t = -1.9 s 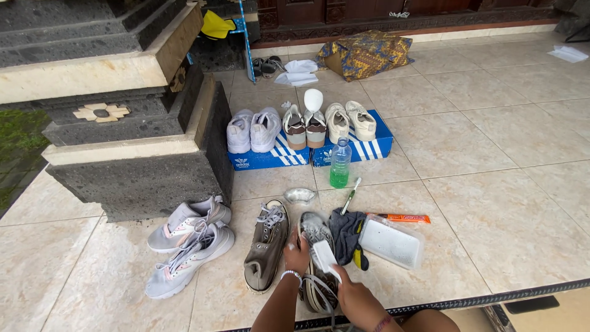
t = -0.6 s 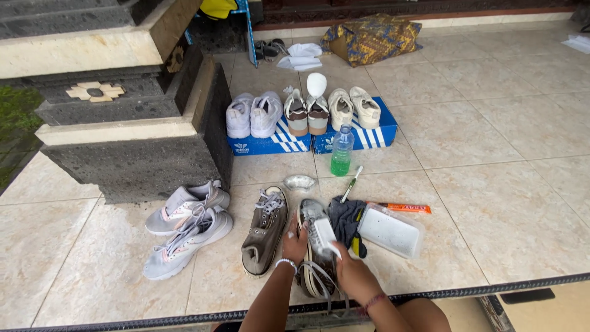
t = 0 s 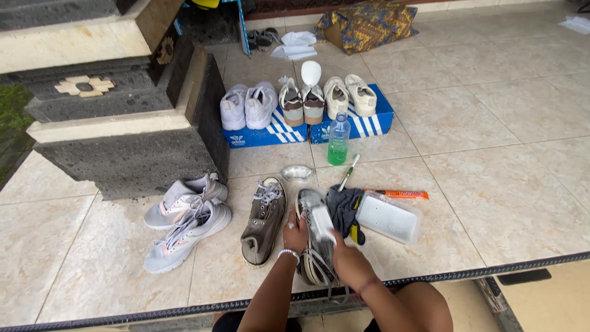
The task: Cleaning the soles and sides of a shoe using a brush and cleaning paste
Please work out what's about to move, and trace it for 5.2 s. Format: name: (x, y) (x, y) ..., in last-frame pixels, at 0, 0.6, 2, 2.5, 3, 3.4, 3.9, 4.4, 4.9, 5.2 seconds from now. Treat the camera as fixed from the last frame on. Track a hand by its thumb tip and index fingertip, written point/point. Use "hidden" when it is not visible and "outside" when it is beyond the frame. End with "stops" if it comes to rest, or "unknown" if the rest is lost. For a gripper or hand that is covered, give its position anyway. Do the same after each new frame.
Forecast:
white scrub brush: (324, 223) (324, 213) (326, 206) (319, 217) (336, 262) (330, 213) (310, 199) (324, 232) (334, 269) (317, 209)
left hand: (303, 215)/(293, 203) (301, 215)/(292, 203) (306, 227)/(292, 207) (303, 227)/(291, 206) (302, 226)/(290, 206) (304, 226)/(291, 208) (303, 226)/(288, 209) (302, 229)/(289, 209) (303, 226)/(289, 209) (299, 231)/(288, 213)
right hand: (334, 247)/(330, 232) (334, 241)/(331, 221) (334, 227)/(332, 212) (328, 244)/(324, 226) (354, 290)/(349, 268) (337, 239)/(335, 220) (316, 224)/(315, 205) (336, 261)/(333, 241) (344, 306)/(341, 276) (327, 236)/(324, 216)

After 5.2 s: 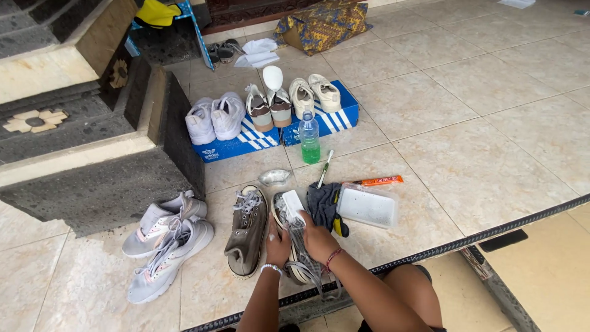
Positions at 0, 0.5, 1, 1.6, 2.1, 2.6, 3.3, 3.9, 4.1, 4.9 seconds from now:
white scrub brush: (293, 205) (319, 252) (314, 253) (306, 243) (295, 210) (313, 242) (308, 225) (307, 242) (289, 208) (294, 224)
right hand: (306, 230)/(301, 211) (335, 278)/(328, 255) (329, 281)/(323, 259) (324, 276)/(314, 251) (308, 244)/(304, 216) (330, 274)/(322, 248) (321, 251)/(316, 232) (326, 268)/(317, 247) (302, 234)/(298, 214) (309, 251)/(304, 229)

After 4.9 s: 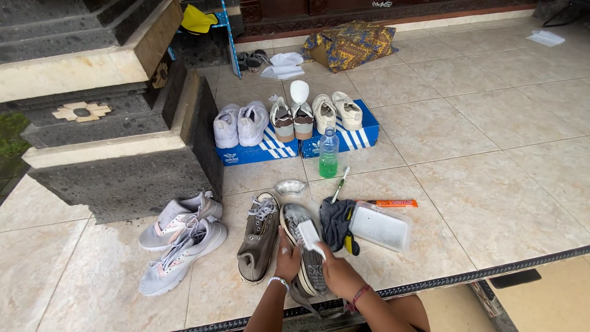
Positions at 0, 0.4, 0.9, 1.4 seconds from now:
white scrub brush: (310, 236) (318, 246) (323, 269) (316, 250)
right hand: (322, 265)/(318, 242) (331, 275)/(326, 252) (343, 293)/(336, 273) (331, 276)/(323, 256)

